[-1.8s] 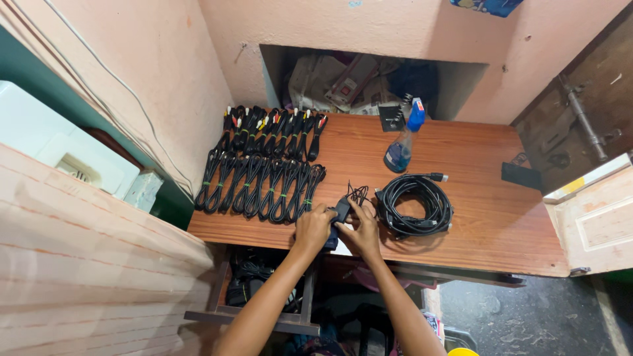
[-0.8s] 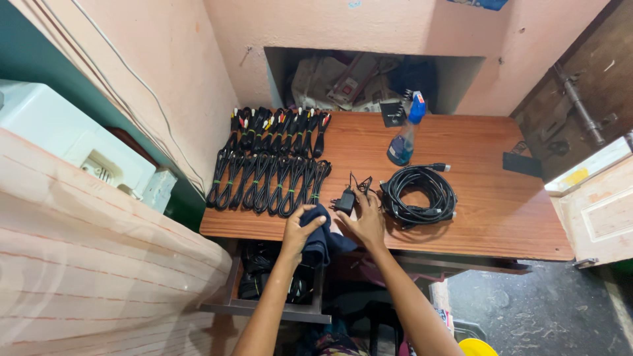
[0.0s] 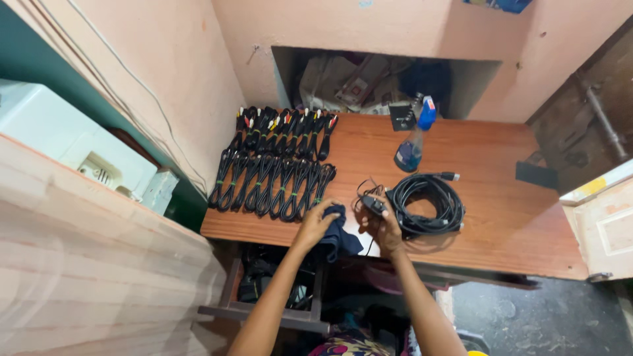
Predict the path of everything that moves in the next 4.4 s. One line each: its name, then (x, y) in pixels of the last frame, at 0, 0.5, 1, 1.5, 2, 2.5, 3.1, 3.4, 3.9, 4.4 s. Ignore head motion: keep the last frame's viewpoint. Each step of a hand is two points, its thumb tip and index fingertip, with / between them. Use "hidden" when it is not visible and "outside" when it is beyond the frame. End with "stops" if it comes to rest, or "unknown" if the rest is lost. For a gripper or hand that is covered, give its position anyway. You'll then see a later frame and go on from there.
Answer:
black power adapter with cord: (372, 205) (368, 208) (356, 192) (367, 172) (373, 161) (368, 171) (375, 158) (369, 161) (365, 161) (364, 158)
dark blue cloth: (336, 237) (353, 224) (338, 201) (353, 185) (360, 185) (347, 171) (353, 191) (354, 192) (349, 191) (353, 197)
left hand: (339, 216)/(341, 206) (362, 204)/(358, 192) (350, 188)/(360, 174) (362, 167)/(358, 155) (367, 165)/(363, 153) (353, 148)/(348, 139) (354, 165)/(352, 159) (366, 162)/(360, 153) (358, 159)/(355, 153) (358, 163)/(357, 165)
right hand: (384, 211)/(369, 196) (382, 203)/(363, 189) (367, 179)/(350, 184) (381, 156)/(355, 159) (398, 148)/(367, 144) (390, 154)/(360, 153) (393, 146)/(366, 144) (386, 151)/(363, 147) (381, 152)/(363, 145) (381, 154)/(367, 142)

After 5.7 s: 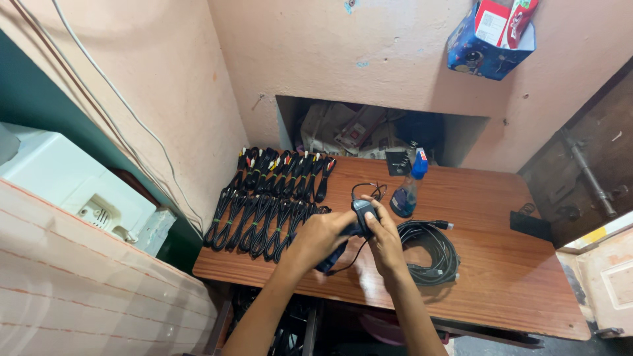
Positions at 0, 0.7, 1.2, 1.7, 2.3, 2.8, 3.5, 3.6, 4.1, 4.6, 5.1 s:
black power adapter with cord: (364, 216) (364, 213) (366, 217) (380, 209) (326, 210) (275, 197) (360, 202) (367, 206) (373, 211) (346, 214) (316, 196)
dark blue cloth: (334, 252) (350, 247) (345, 256) (345, 267) (350, 263) stops
left hand: (351, 234)/(353, 218) (343, 234)/(350, 214) (348, 234)/(345, 230) (350, 227)/(345, 216) (325, 208)/(325, 202) (272, 191)/(274, 188) (356, 199)/(359, 190) (365, 203)/(368, 194) (369, 207)/(374, 198) (347, 209)/(354, 202) (313, 187)/(318, 184)
right hand: (369, 213)/(361, 196) (375, 211)/(364, 198) (373, 215)/(363, 201) (387, 208)/(385, 194) (384, 218)/(379, 213) (481, 207)/(474, 197) (435, 223)/(432, 210) (414, 234)/(421, 208) (415, 229)/(418, 189) (446, 210)/(431, 215) (508, 225)/(513, 226)

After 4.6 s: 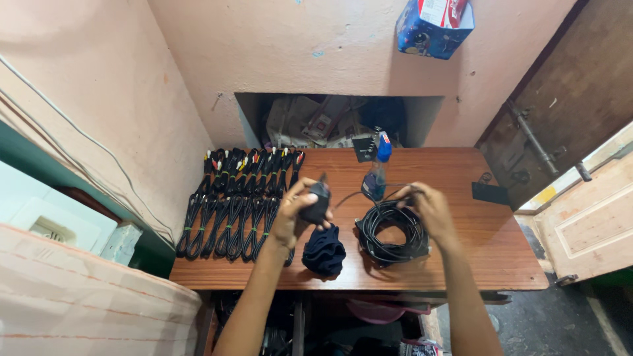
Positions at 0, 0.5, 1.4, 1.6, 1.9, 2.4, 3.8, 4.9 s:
black power adapter with cord: (315, 203) (284, 189) (341, 189) (338, 183) (350, 193) (357, 225) (352, 215) (363, 230)
left hand: (314, 198)/(321, 190) (279, 180)/(285, 176) (338, 198)/(335, 187) (333, 194)/(329, 183) (338, 193)/(343, 186) (354, 224)/(349, 212) (355, 216)/(348, 205) (357, 229)/(357, 215)
right hand: (411, 188)/(398, 194) (467, 195)/(473, 195) (358, 220)/(354, 206) (351, 221)/(347, 217) (357, 217)/(346, 211) (365, 196)/(364, 193) (373, 195)/(376, 191) (369, 203)/(369, 198)

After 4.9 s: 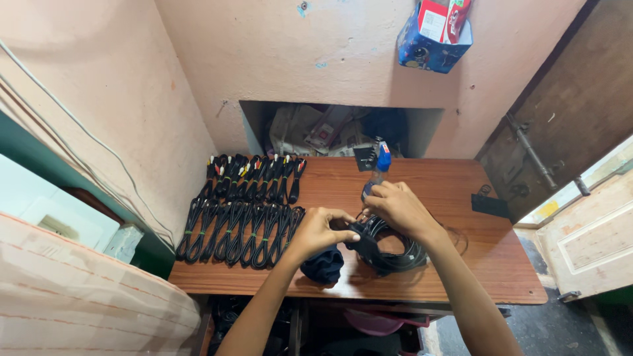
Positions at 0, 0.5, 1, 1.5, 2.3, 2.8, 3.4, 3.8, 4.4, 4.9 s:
black power adapter with cord: (361, 240) (337, 208) (344, 213) (329, 216) (338, 226) (312, 216) (319, 197) (331, 247) (327, 225) (319, 201)
left hand: (355, 239)/(355, 225) (339, 210)/(330, 204) (333, 209)/(332, 207) (329, 219)/(321, 209) (325, 217)/(324, 215) (314, 219)/(304, 209) (302, 196)/(304, 195) (325, 240)/(330, 231) (328, 228)/(324, 213) (305, 197)/(303, 193)
right hand: (367, 214)/(368, 208) (347, 216)/(357, 216) (353, 234)/(345, 234) (359, 202)/(363, 201) (342, 228)/(336, 224) (367, 206)/(359, 201) (324, 243)/(322, 243) (362, 208)/(354, 217) (364, 187)/(353, 181) (317, 246)/(313, 261)

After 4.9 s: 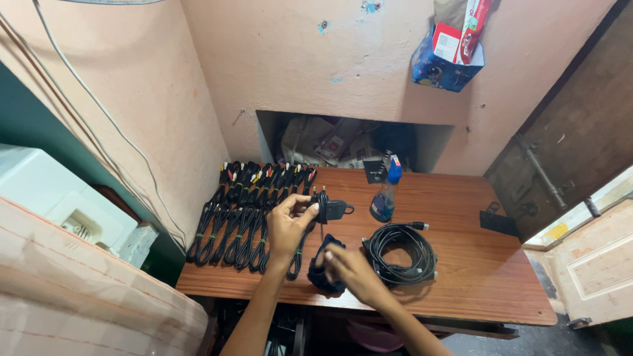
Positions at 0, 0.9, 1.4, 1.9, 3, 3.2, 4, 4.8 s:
black power adapter with cord: (330, 210) (329, 239) (334, 219) (341, 215) (349, 230) (345, 230) (348, 232) (341, 231)
left hand: (317, 206)/(315, 202) (331, 244)/(327, 230) (325, 222)/(321, 217) (325, 219)/(325, 219) (335, 235)/(336, 223) (331, 234)/(331, 222) (336, 235)/(336, 222) (346, 248)/(343, 217)
right hand: (327, 254)/(322, 269) (350, 221)/(359, 219) (342, 243)/(333, 236) (355, 238)/(349, 239) (362, 237)/(354, 227) (358, 240)/(355, 228) (360, 237)/(359, 231) (359, 231)/(357, 223)

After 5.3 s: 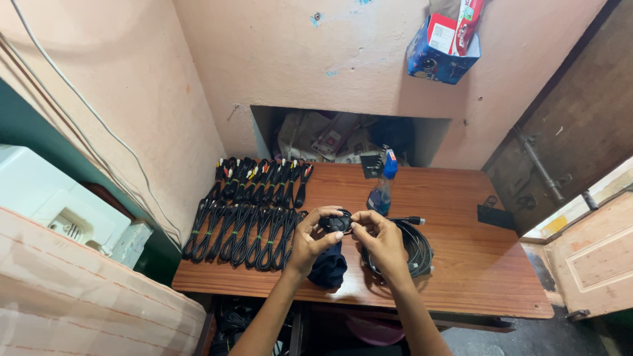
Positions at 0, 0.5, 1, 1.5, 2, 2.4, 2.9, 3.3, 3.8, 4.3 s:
black power adapter with cord: (336, 222) (339, 226) (339, 220) (341, 225) (343, 226) (342, 229) (347, 231) (343, 234) (340, 231) (334, 228)
left hand: (338, 236)/(341, 218) (335, 232)/(341, 220) (339, 231)/(342, 216) (347, 237)/(348, 217) (354, 240)/(351, 218) (353, 244)/(349, 222) (361, 248)/(351, 223) (357, 244)/(350, 226) (338, 222)/(344, 221) (329, 213)/(340, 218)
right hand: (352, 223)/(350, 220) (356, 231)/(351, 219) (359, 223)/(358, 215) (358, 226)/(357, 215) (360, 223)/(358, 215) (359, 228)/(360, 219) (361, 230)/(358, 224) (360, 236)/(365, 225) (355, 230)/(353, 224) (348, 238)/(348, 221)

